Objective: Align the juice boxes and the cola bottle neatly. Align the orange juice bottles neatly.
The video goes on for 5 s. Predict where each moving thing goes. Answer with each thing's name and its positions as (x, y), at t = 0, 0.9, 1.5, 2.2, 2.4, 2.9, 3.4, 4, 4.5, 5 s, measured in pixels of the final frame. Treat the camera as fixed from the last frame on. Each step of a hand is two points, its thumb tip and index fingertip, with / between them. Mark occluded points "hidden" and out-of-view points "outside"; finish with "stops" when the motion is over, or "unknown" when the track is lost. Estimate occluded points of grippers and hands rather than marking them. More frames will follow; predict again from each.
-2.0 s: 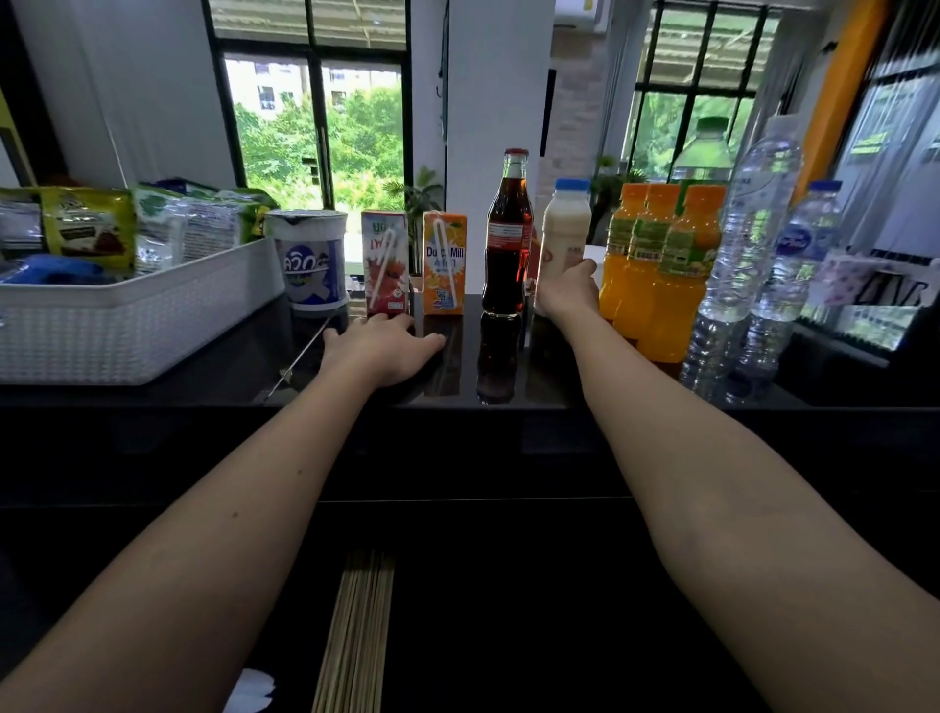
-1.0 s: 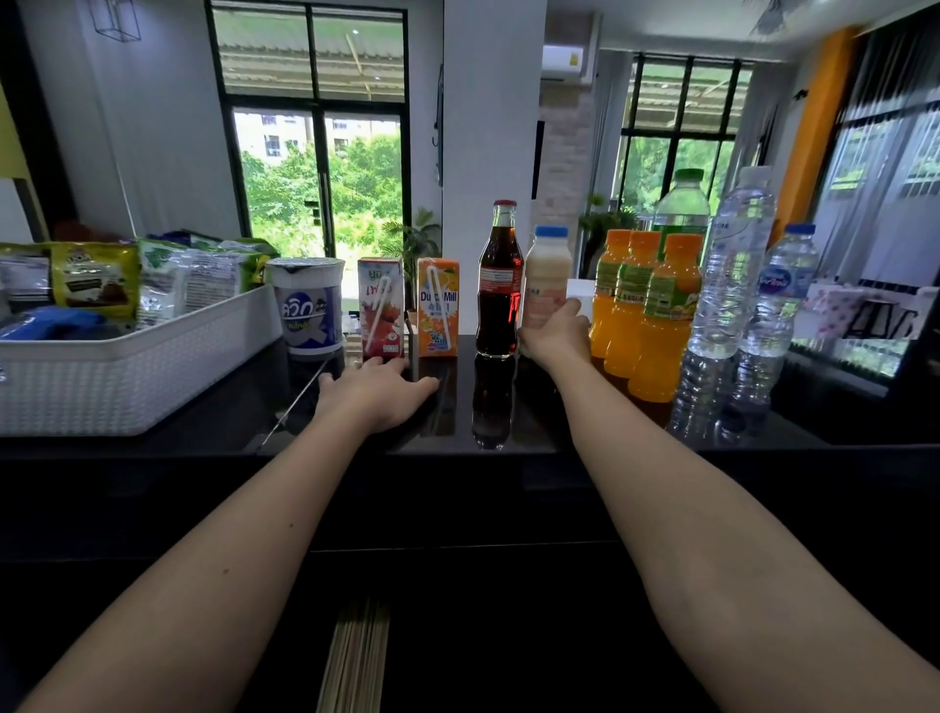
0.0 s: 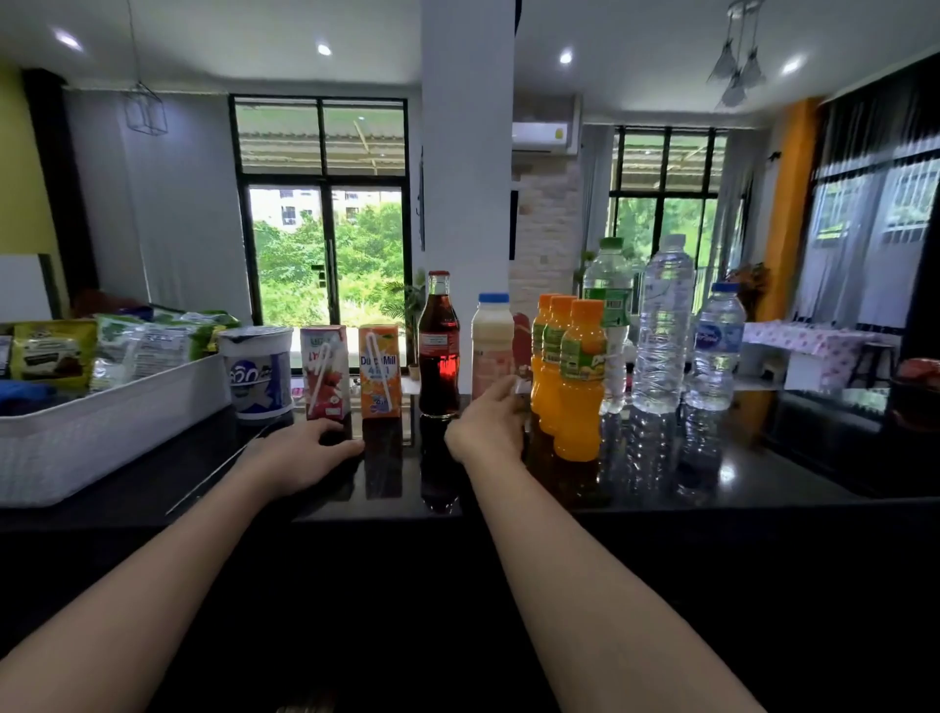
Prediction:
orange juice bottle: (582, 381) (578, 382) (601, 382) (598, 379) (600, 381) (599, 380) (598, 380) stops
left hand: (365, 435)/(344, 425) (509, 450)/(506, 420) (520, 438)/(510, 409) (574, 427)/(548, 408) (575, 429)/(547, 407) (578, 427)/(549, 407) (566, 420)/(544, 401) (539, 392)/(524, 367) (550, 397)/(540, 375) (550, 396)/(539, 382)
right hand: (461, 427)/(519, 376) (542, 435)/(608, 402) (578, 434)/(595, 396) (572, 425)/(599, 391) (563, 425)/(598, 391) (570, 422)/(597, 388) (572, 420)/(596, 391) (568, 417)/(580, 403) (572, 418)/(583, 401) (566, 424)/(583, 409)

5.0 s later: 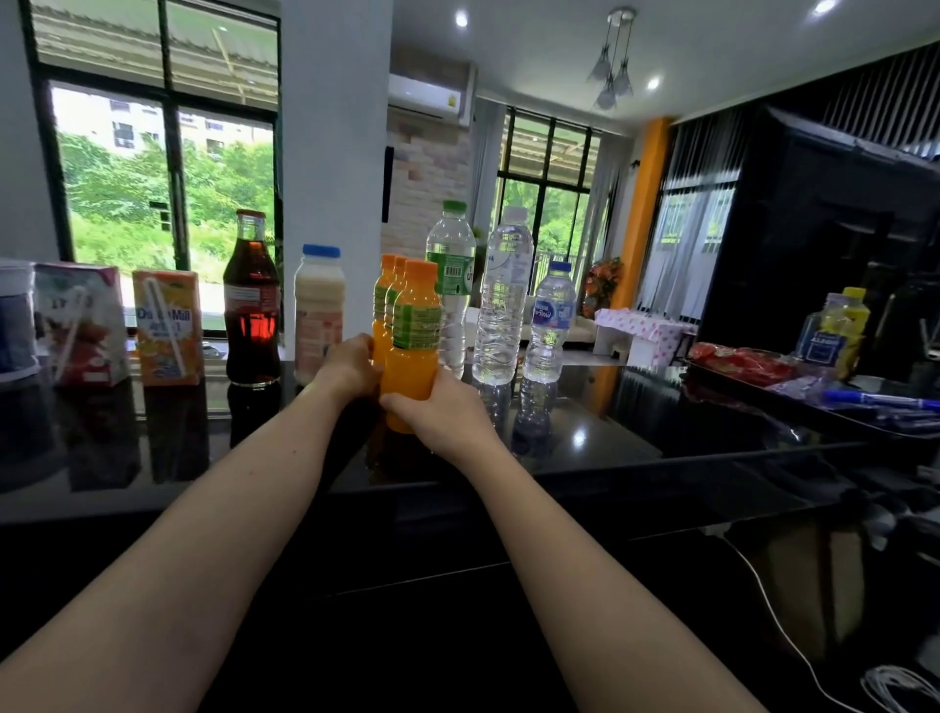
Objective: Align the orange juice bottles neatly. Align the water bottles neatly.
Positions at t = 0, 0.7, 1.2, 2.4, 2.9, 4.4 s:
orange juice bottle: (413, 347) (414, 342) (401, 345) (386, 347) stops
left hand: (382, 364)/(374, 348) (376, 364)/(368, 361) (322, 433)/(306, 411) (511, 383)/(504, 338) (496, 368)/(445, 320) (480, 348)/(422, 332)
right hand: (382, 392)/(407, 378) (388, 388)/(407, 376) (363, 410)/(401, 392) (545, 327)/(537, 326) (550, 342)/(554, 361) (480, 355)/(516, 325)

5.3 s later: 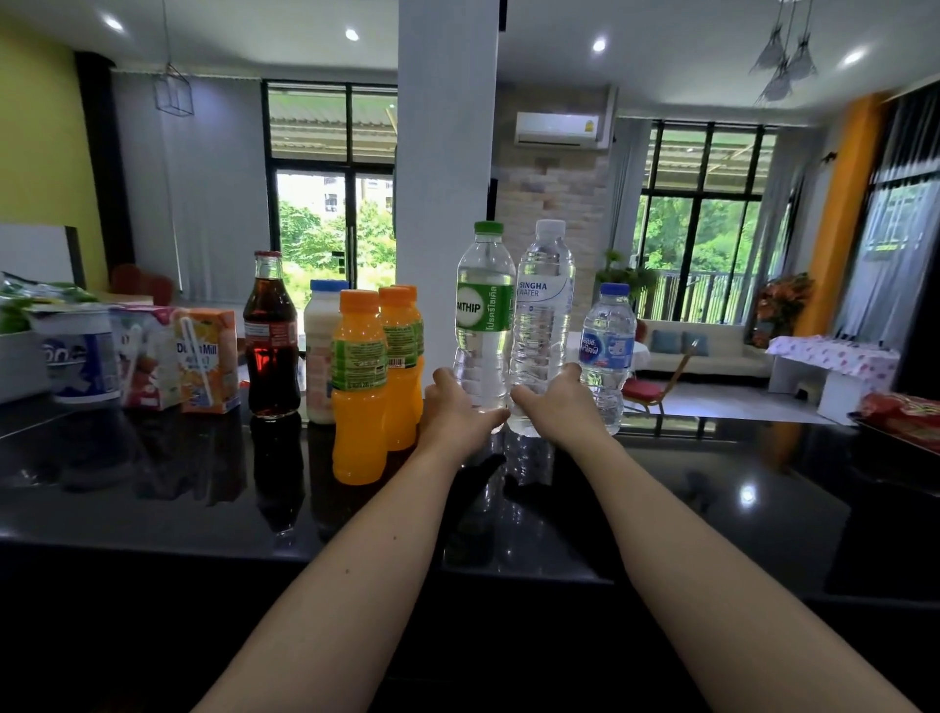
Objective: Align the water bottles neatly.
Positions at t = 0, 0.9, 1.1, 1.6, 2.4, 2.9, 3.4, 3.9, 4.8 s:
left hand: (510, 409)/(456, 373) (505, 404)/(459, 372) (510, 406)/(457, 377) (508, 414)/(463, 374) (507, 387)/(461, 365) (490, 370)/(459, 369) (496, 375)/(457, 373) (509, 377)/(456, 370) (511, 380)/(456, 365)
right hand: (516, 385)/(560, 370) (513, 378)/(564, 365) (524, 374)/(570, 359) (515, 380)/(570, 360) (520, 383)/(577, 352) (515, 377)/(567, 354) (511, 370)/(578, 343) (518, 370)/(581, 335) (516, 384)/(577, 362)

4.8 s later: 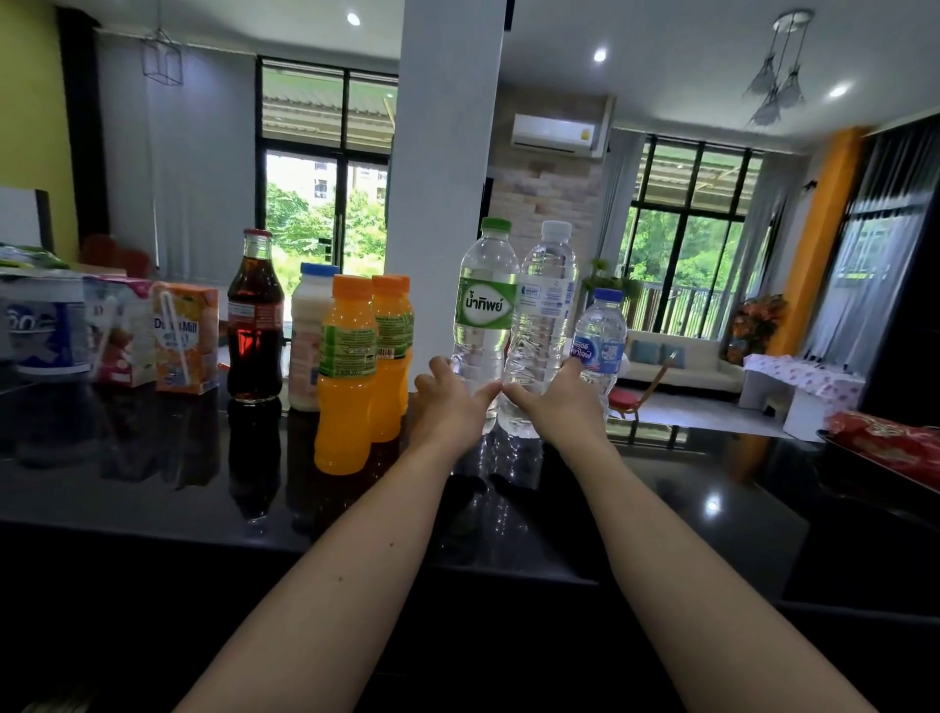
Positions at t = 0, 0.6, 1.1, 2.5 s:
left hand: (499, 378)/(444, 360) (488, 400)/(446, 363) (508, 454)/(463, 410) (525, 458)/(472, 436)
right hand: (503, 382)/(564, 364) (513, 384)/(551, 368) (620, 365)/(634, 367) (554, 408)/(605, 385)

